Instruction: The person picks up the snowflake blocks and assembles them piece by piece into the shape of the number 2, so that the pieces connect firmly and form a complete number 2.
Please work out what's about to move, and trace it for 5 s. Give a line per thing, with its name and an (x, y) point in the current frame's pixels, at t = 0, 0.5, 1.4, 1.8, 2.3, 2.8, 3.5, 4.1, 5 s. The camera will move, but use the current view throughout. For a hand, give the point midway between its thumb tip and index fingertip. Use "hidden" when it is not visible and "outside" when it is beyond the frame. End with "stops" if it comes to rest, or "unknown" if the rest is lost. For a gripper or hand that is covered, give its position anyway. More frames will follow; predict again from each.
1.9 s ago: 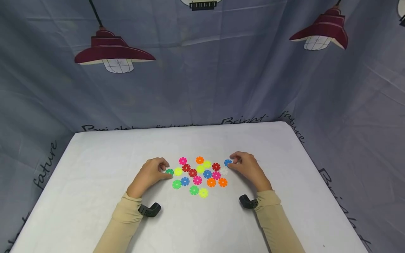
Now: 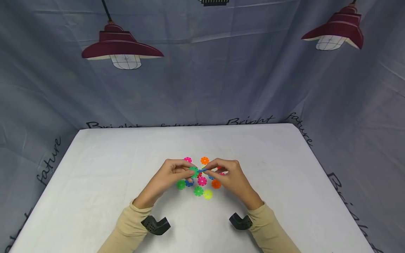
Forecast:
orange snowflake block: (216, 183) (216, 183) (216, 183) (216, 183) (215, 183) (212, 167) (209, 167) stops
right hand: (208, 173) (208, 176) (209, 173) (220, 185) (220, 184) (216, 167) (214, 167) (213, 167) (211, 170)

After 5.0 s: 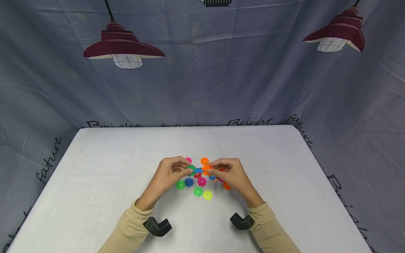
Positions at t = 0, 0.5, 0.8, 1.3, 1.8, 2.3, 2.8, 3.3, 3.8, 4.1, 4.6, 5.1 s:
teal green snowflake block: (191, 170) (189, 182) (188, 190) (184, 183) (184, 183) (185, 183) (186, 185) (185, 185) (183, 184) stops
blue snowflake block: (199, 171) (197, 176) (194, 186) (189, 177) (188, 176) (190, 176) (191, 179) (190, 179) (189, 179) stops
orange snowflake block: (208, 169) (205, 173) (201, 180) (195, 171) stops
white snowflake block: hidden hidden hidden (228, 174) (229, 173) (218, 168) (205, 171) (204, 172) (203, 173) (203, 173) (201, 175) (202, 171)
left hand: (197, 171) (199, 173) (204, 182) (197, 174) (196, 171) (197, 171) stops
right hand: (211, 171) (210, 172) (206, 178) (228, 170) (235, 174) (223, 170) (210, 176) stops

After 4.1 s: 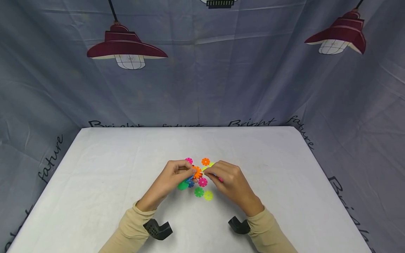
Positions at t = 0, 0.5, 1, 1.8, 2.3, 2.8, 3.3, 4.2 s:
teal green snowflake block: (184, 184) (183, 184) (182, 183) (180, 181) (180, 181) (180, 181) (180, 181) (186, 200)
blue snowflake block: (190, 179) (188, 180) (188, 178) (186, 177) (186, 176) (186, 176) (186, 176) (188, 193)
orange snowflake block: (197, 172) (196, 173) (195, 171) (193, 169) (192, 169) (192, 169) (193, 169) (191, 185)
white snowflake block: (204, 173) (202, 175) (203, 171) (201, 167) (201, 168) (201, 167) (200, 168) (197, 180)
blue snowflake block: (213, 176) (213, 176) (213, 176) (212, 177) (208, 177) (211, 167) (209, 168) (203, 176)
right hand: (210, 176) (207, 178) (208, 175) (217, 179) (212, 178) (216, 166) (213, 168) (209, 174)

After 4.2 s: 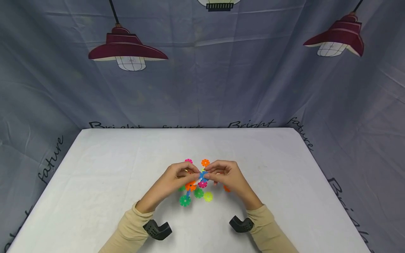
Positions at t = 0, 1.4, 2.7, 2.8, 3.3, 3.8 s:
teal green snowflake block: (185, 200) (185, 204) (185, 205) (184, 206) (177, 204) (179, 203)
blue snowflake block: (188, 193) (186, 195) (185, 196) (185, 197) (180, 196) (180, 195)
orange snowflake block: (191, 186) (186, 186) (185, 186) (185, 188) (182, 187) (181, 186)
white snowflake block: (197, 181) (191, 179) stops
blue snowflake block: (203, 176) (195, 173) stops
pink snowflake block: hidden (221, 180) (205, 171) (205, 172) (203, 175) (201, 171)
right hand: (209, 175) (227, 181) (209, 174) (208, 176) (206, 177) (214, 174)

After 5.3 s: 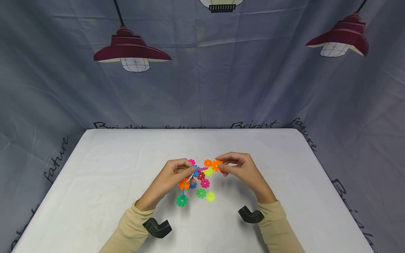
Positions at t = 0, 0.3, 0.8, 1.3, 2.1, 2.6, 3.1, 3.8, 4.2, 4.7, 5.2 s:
teal green snowflake block: (182, 200) (182, 199) (182, 199) (175, 194) (175, 195) (189, 211) (193, 214) (200, 212) (199, 213) (197, 216) (192, 218)
blue snowflake block: (183, 193) (183, 191) (183, 191) (177, 188) (177, 188) (187, 204) (189, 208) (195, 206) (193, 207) (192, 210) (187, 211)
orange snowflake block: (184, 183) (184, 183) (184, 183) (181, 181) (181, 182) (185, 197) (185, 201) (188, 200) (187, 201) (186, 202) (182, 203)
white snowflake block: (190, 177) (190, 176) (190, 177) (187, 175) (187, 176) (188, 190) (186, 194) (188, 192) (187, 192) (186, 193) (183, 195)
blue snowflake block: (196, 171) (196, 170) (196, 171) (193, 170) (193, 170) (190, 182) (187, 185) (186, 183) (185, 183) (185, 185) (183, 186)
pink snowflake block: (203, 169) (203, 168) (203, 169) (201, 169) (200, 170) (196, 178) (192, 181) (190, 176) (189, 176) (190, 178) (189, 180)
orange snowflake block: (217, 166) (214, 166) (212, 167) (209, 167) (208, 168) (204, 174) (198, 174) (195, 169) (194, 170) stops
pink snowflake block: (205, 183) (205, 183) (205, 183) (205, 183) (205, 183) (205, 183) (205, 183) (205, 183) (204, 175) (205, 170) (205, 172)
right hand: (221, 166) (218, 165) (217, 166) (213, 167) (212, 169) (210, 172) (208, 174) (210, 185) (209, 179) (209, 173) (207, 175)

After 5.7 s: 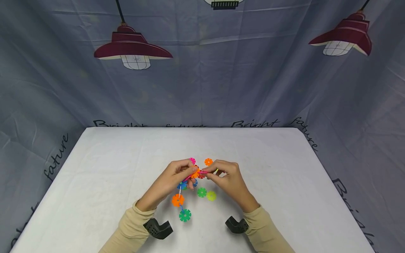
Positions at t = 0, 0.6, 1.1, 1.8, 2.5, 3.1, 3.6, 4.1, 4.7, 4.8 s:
teal green snowflake block: (185, 215) (185, 214) (184, 215) (187, 217) (185, 215) (185, 214) (187, 208) stops
pink snowflake block: (204, 172) (205, 171) (204, 172) (203, 172) (202, 170) (202, 170) (200, 164) stops
light green snowflake block: (202, 192) (202, 192) (202, 192) (202, 192) (202, 192) (201, 188) (208, 166) stops
left hand: (200, 174) (201, 173) (201, 174) (201, 174) (198, 173) (197, 173) (196, 167) stops
right hand: (207, 175) (208, 174) (207, 175) (205, 175) (207, 194) (205, 191) (213, 165) stops

